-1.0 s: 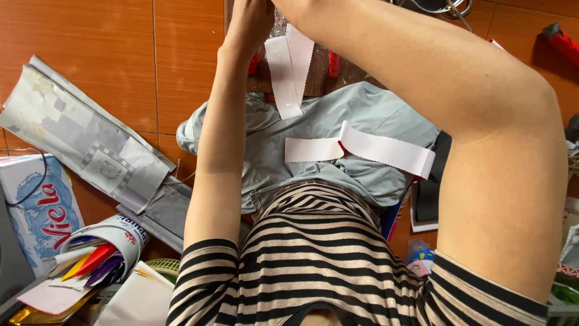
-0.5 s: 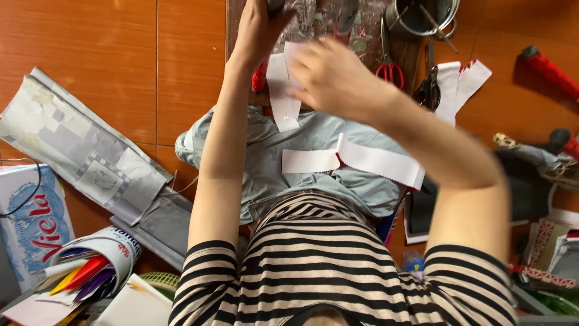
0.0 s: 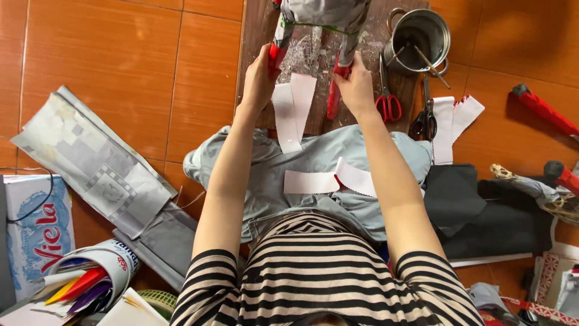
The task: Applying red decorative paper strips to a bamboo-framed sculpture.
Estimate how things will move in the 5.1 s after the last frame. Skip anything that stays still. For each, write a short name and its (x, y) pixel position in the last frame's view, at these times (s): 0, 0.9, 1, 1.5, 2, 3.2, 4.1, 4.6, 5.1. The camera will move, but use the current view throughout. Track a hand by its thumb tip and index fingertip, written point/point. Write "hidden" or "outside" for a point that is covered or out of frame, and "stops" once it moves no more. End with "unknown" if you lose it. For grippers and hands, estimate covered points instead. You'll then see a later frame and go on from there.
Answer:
bamboo-framed animal sculpture with red legs: (321, 18) (307, 49) (307, 49) (307, 49) (307, 49) (307, 49) (307, 49) (307, 49) outside
red paper strip with white back: (285, 118) (287, 119) (285, 117) (288, 114) (303, 106) (321, 6) (331, 12) stops
left hand: (280, 69)/(272, 44) (287, 143)/(278, 134) (286, 144)/(278, 133) (286, 132)/(279, 126) (293, 114)/(290, 93) outside outside outside (291, 59)/(285, 31)
right hand: (333, 72)/(343, 56) (326, 150)/(327, 139) (323, 154)/(323, 143) (321, 154)/(321, 143) (315, 102)/(316, 98) outside outside (368, 16)/outside (346, 61)/(354, 41)

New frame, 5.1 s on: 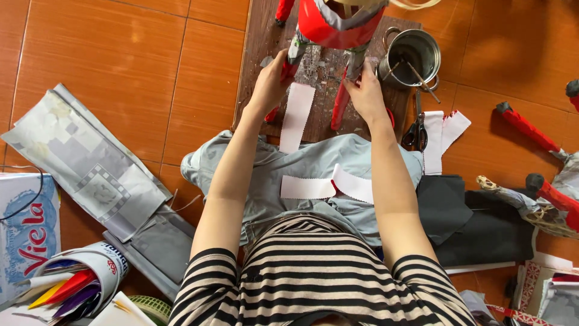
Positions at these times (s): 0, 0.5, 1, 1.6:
bamboo-framed animal sculpture with red legs: (333, 25) (324, 47) (313, 61) (313, 69)
left hand: (293, 77)/(289, 51) (270, 100)/(265, 79) (286, 80)/(277, 54) (279, 142)/(275, 142)
right hand: (344, 81)/(351, 63) (341, 100)/(365, 68) (341, 104)/(357, 73) (391, 76)/(399, 67)

